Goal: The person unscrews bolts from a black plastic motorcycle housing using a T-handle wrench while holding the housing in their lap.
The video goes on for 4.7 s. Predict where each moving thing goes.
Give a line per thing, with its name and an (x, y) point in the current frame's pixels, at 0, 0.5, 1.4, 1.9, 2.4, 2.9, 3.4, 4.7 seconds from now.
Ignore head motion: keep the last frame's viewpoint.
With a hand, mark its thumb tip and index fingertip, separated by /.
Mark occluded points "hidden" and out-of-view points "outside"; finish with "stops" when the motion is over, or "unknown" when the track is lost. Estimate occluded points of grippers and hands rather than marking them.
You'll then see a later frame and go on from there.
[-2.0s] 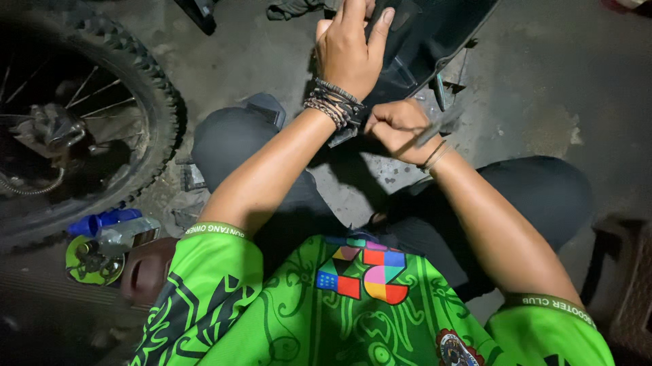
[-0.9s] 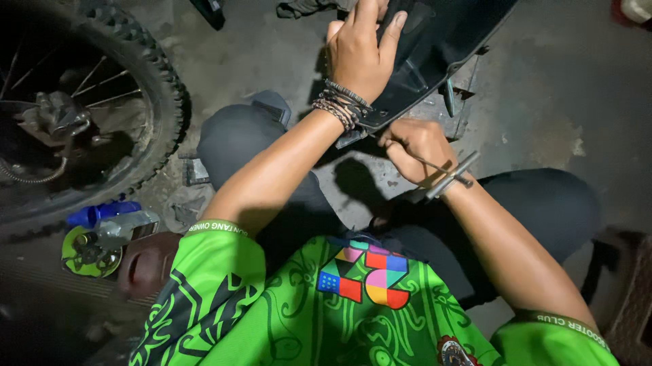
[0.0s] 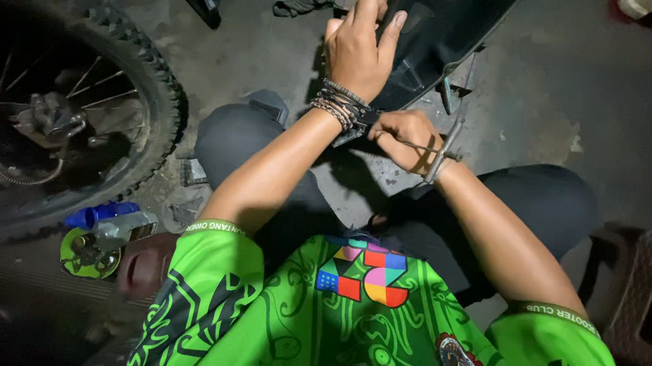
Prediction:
black plastic motorcycle housing: (428, 37) (428, 36) (428, 31) (435, 31) (388, 28) (314, 11) (269, 19) (278, 22)
metal T-handle wrench: (424, 148) (424, 151) (426, 150) (415, 146) (405, 187) (409, 176) (424, 159) (453, 172)
left hand: (399, 18)/(384, 19) (399, 18)/(384, 9) (399, 15)/(382, 15) (407, 18)/(393, 12) (362, 3)/(345, 19) (309, 40)/(297, 63) (304, 78)/(264, 69) (324, 94)/(291, 79)
right hand: (379, 132)/(375, 141) (377, 132)/(373, 141) (384, 133)/(376, 141) (374, 138)/(378, 145) (382, 153)/(375, 142) (407, 126)/(408, 112) (425, 109)/(429, 93) (431, 127)/(418, 121)

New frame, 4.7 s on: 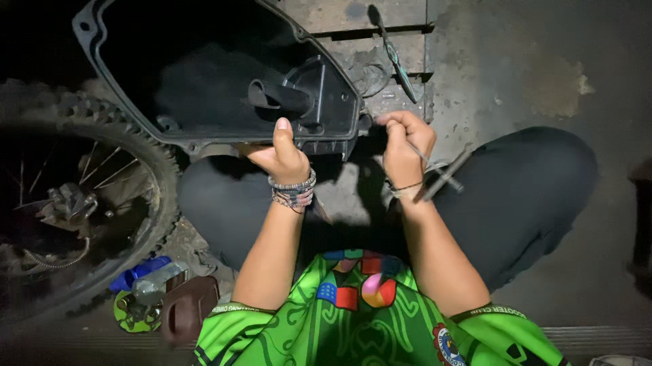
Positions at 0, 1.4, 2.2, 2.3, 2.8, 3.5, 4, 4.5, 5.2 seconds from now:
black plastic motorcycle housing: (219, 73) (233, 68) (243, 65) (245, 66) (255, 70) (246, 64) (242, 64) (241, 72) (264, 75)
metal T-handle wrench: (428, 163) (416, 146) (421, 161) (408, 160) (409, 164) (408, 165) (397, 164) (399, 175) (421, 156)
left hand: (285, 121)/(247, 119) (286, 114)/(232, 109) (286, 111)/(231, 106) (291, 112)/(235, 108) (289, 113)/(235, 104) (289, 116)/(233, 112) (283, 115)/(225, 113) (280, 109)/(223, 105) (293, 107)/(239, 105)
right hand: (392, 125)/(378, 122) (384, 117)/(372, 121) (387, 122)/(374, 125) (383, 121)/(374, 125) (383, 121)/(373, 123) (375, 129)/(371, 124) stops

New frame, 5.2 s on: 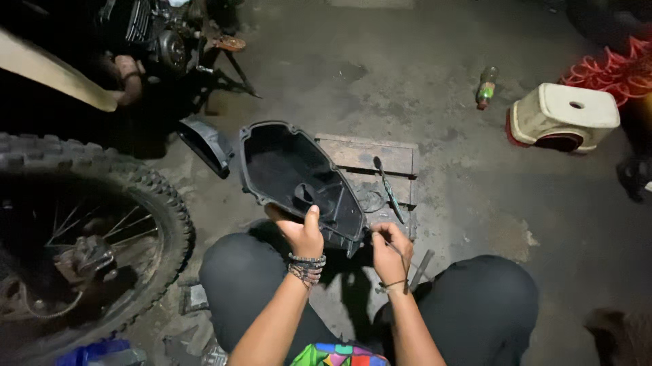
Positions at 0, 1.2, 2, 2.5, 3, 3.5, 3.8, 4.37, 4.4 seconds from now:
black plastic motorcycle housing: (300, 183) (294, 180) (293, 174) (291, 174) (292, 177) (285, 174) stops
metal T-handle wrench: (407, 262) (401, 252) (416, 245) (396, 258) (402, 259) (406, 262) (403, 261) (398, 263) (397, 264)
left hand: (315, 208)/(274, 199) (309, 213)/(274, 203) (311, 214)/(268, 205) (306, 211)/(263, 203) stops
right hand: (377, 236)/(372, 231) (380, 225)/(377, 225) (391, 229)/(390, 222) (374, 232)/(375, 229) (379, 232)/(379, 229) (385, 230)/(383, 226) (378, 231)/(378, 228) stops

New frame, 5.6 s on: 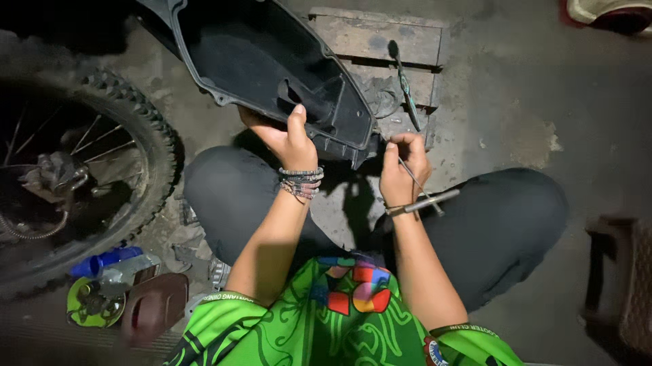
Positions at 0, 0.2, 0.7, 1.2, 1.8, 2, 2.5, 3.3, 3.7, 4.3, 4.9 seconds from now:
black plastic motorcycle housing: (269, 69) (267, 68) (267, 67) (268, 67) (282, 65) (284, 66) (284, 67) (293, 71) (295, 69) (263, 70) (268, 68)
metal T-handle wrench: (415, 181) (416, 182) (414, 183) (413, 181) (434, 151) (441, 150) (442, 154) (446, 147) (440, 152) (419, 171) (429, 167)
left hand: (299, 106)/(241, 96) (295, 109)/(240, 98) (296, 106)/(241, 94) (296, 106)/(241, 96) (307, 120)/(252, 110) (308, 120)/(252, 108) (307, 116)/(250, 103) (310, 119)/(251, 97) (308, 114)/(253, 93) (287, 109)/(239, 95) (292, 108)/(239, 94)
right hand: (394, 144)/(393, 140) (395, 145)/(393, 141) (395, 143)/(395, 139) (396, 140)/(397, 134) (398, 133)/(397, 125) (397, 133)/(397, 125) (398, 135)/(398, 127) (401, 137)/(401, 124) (400, 140)/(399, 129) (387, 138)/(386, 132) (389, 138)/(388, 130)

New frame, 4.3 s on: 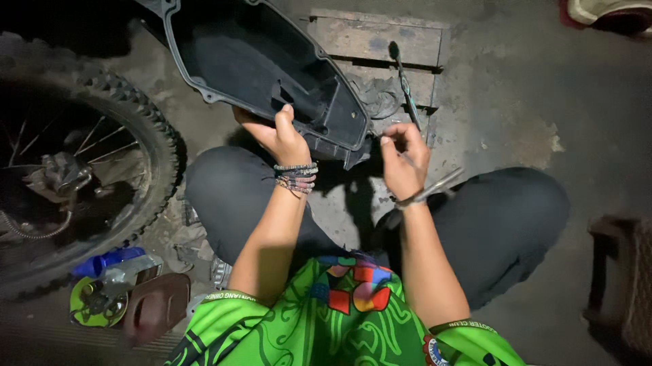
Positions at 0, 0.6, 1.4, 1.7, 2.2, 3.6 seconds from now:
black plastic motorcycle housing: (265, 71) (270, 69) (285, 69) (288, 70) (289, 68) (272, 72)
metal T-handle wrench: (420, 171) (430, 167) (440, 159) (438, 157) (444, 157) (411, 185)
left hand: (288, 109)/(241, 96) (293, 108)/(241, 95) (307, 116)/(252, 96) (308, 114)/(254, 93) (306, 111)/(252, 90) (297, 113)/(243, 103)
right hand: (388, 137)/(387, 132) (390, 139)/(389, 130) (394, 142)/(395, 130) (397, 142)/(395, 132) (411, 139)/(406, 128) (389, 143)/(386, 137)

